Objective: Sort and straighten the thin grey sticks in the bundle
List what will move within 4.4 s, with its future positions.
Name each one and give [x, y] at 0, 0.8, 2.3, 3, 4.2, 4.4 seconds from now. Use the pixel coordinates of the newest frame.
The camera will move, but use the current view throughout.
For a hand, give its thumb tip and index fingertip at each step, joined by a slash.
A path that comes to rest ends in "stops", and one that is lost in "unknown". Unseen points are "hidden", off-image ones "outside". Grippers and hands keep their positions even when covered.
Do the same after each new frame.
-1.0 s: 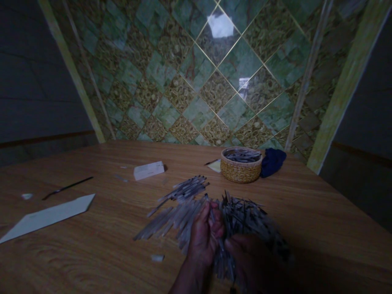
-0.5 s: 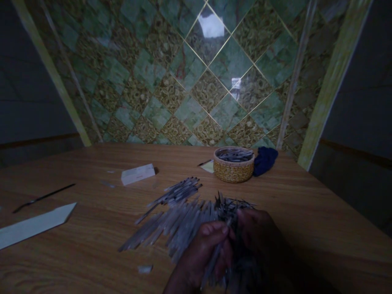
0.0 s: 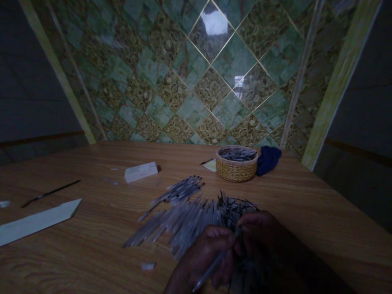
thin grey translucent stick: [215, 262] [216, 263] [216, 262] [203, 248] hidden hidden
thin dark inner refill: hidden hidden hidden [258, 200] [249, 201] [248, 203]
left hand: [236, 237]/[241, 254] [237, 238]/[242, 257] [236, 240]/[241, 258] [221, 227]/[223, 241] [190, 220]/[189, 212] [190, 218]/[188, 212]
right hand: [241, 227]/[238, 237] [239, 227]/[242, 235] [241, 231]/[244, 230] [265, 195]/[268, 198] [264, 202]/[261, 204] [263, 205]/[261, 210]

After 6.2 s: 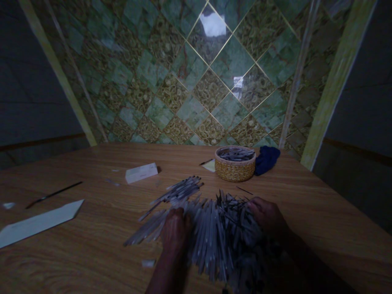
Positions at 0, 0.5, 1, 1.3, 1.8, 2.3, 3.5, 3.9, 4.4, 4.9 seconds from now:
thin grey translucent stick: hidden hidden hidden hidden [211, 192] [224, 209] [164, 194] [192, 213] [205, 216] [227, 243]
left hand: [186, 214]/[185, 217] [175, 215]/[176, 217] [179, 196]/[176, 195] [181, 193]/[178, 193] [201, 201]/[197, 208] [203, 204]/[200, 202] [154, 183]/[153, 186] [186, 196]/[191, 197] [201, 196]/[209, 200] [236, 229]/[238, 247]
right hand: [248, 203]/[249, 212] [268, 198]/[270, 209] [268, 199]/[271, 212] [267, 199]/[267, 210] [266, 192]/[264, 201] [245, 210]/[248, 222] [221, 270]/[228, 280] [245, 211]/[247, 216] [215, 234]/[221, 248] [232, 216]/[241, 237]

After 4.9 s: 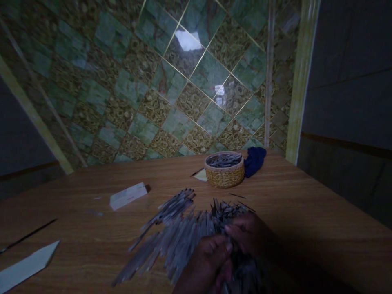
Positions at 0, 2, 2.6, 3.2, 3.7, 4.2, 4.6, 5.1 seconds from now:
thin grey translucent stick: [225, 257] [237, 262] [237, 266] [186, 242] hidden hidden hidden hidden
left hand: [232, 240]/[237, 259] [239, 256]/[239, 273] [241, 258]/[240, 277] [199, 225]/[197, 241] [191, 223]/[188, 217] [186, 225]/[183, 223] [184, 226]/[184, 225] [185, 227]/[186, 226]
right hand: [227, 227]/[238, 248] [243, 257]/[240, 250] [242, 257]/[240, 257] [267, 199]/[268, 203] [264, 211]/[262, 214] [262, 219]/[258, 223] [256, 226]/[254, 232] [249, 235]/[248, 239]

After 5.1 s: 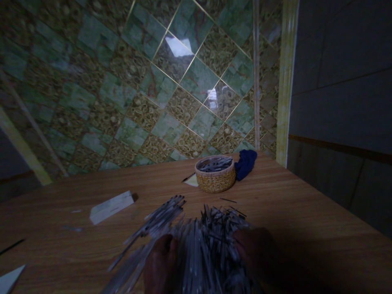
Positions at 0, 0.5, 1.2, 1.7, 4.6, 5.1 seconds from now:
right hand: [239, 243]/[239, 248] [243, 226]/[239, 231] [241, 224]/[233, 219] [252, 213]/[249, 215] [253, 215]/[250, 217] [254, 219]/[250, 220]

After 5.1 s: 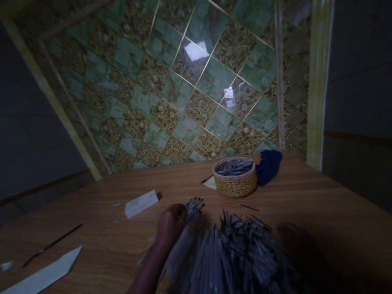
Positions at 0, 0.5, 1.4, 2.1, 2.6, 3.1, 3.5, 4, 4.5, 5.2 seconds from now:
thin grey translucent stick: hidden hidden [203, 227] [221, 245] [230, 262] [222, 267] [200, 265] [189, 257] [213, 276] [221, 255]
right hand: [281, 231]/[276, 232] [278, 231]/[274, 232] [265, 244]/[259, 242] outside [250, 287]/outside outside [204, 275]/outside [253, 254]/[263, 266] [241, 232]/[249, 248] [248, 236]/[254, 262]

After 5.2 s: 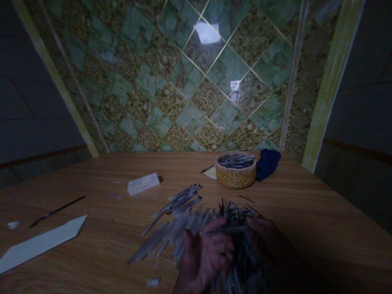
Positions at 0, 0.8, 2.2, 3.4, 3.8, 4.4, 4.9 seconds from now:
thin grey translucent stick: [224, 230] [225, 229] [224, 228] [181, 225] hidden hidden hidden
left hand: [195, 227]/[224, 223] [213, 217]/[218, 224] [214, 218]/[219, 221] [183, 215]/[183, 228] [201, 224]/[201, 230] [203, 222]/[205, 227] [239, 239]/[251, 252]

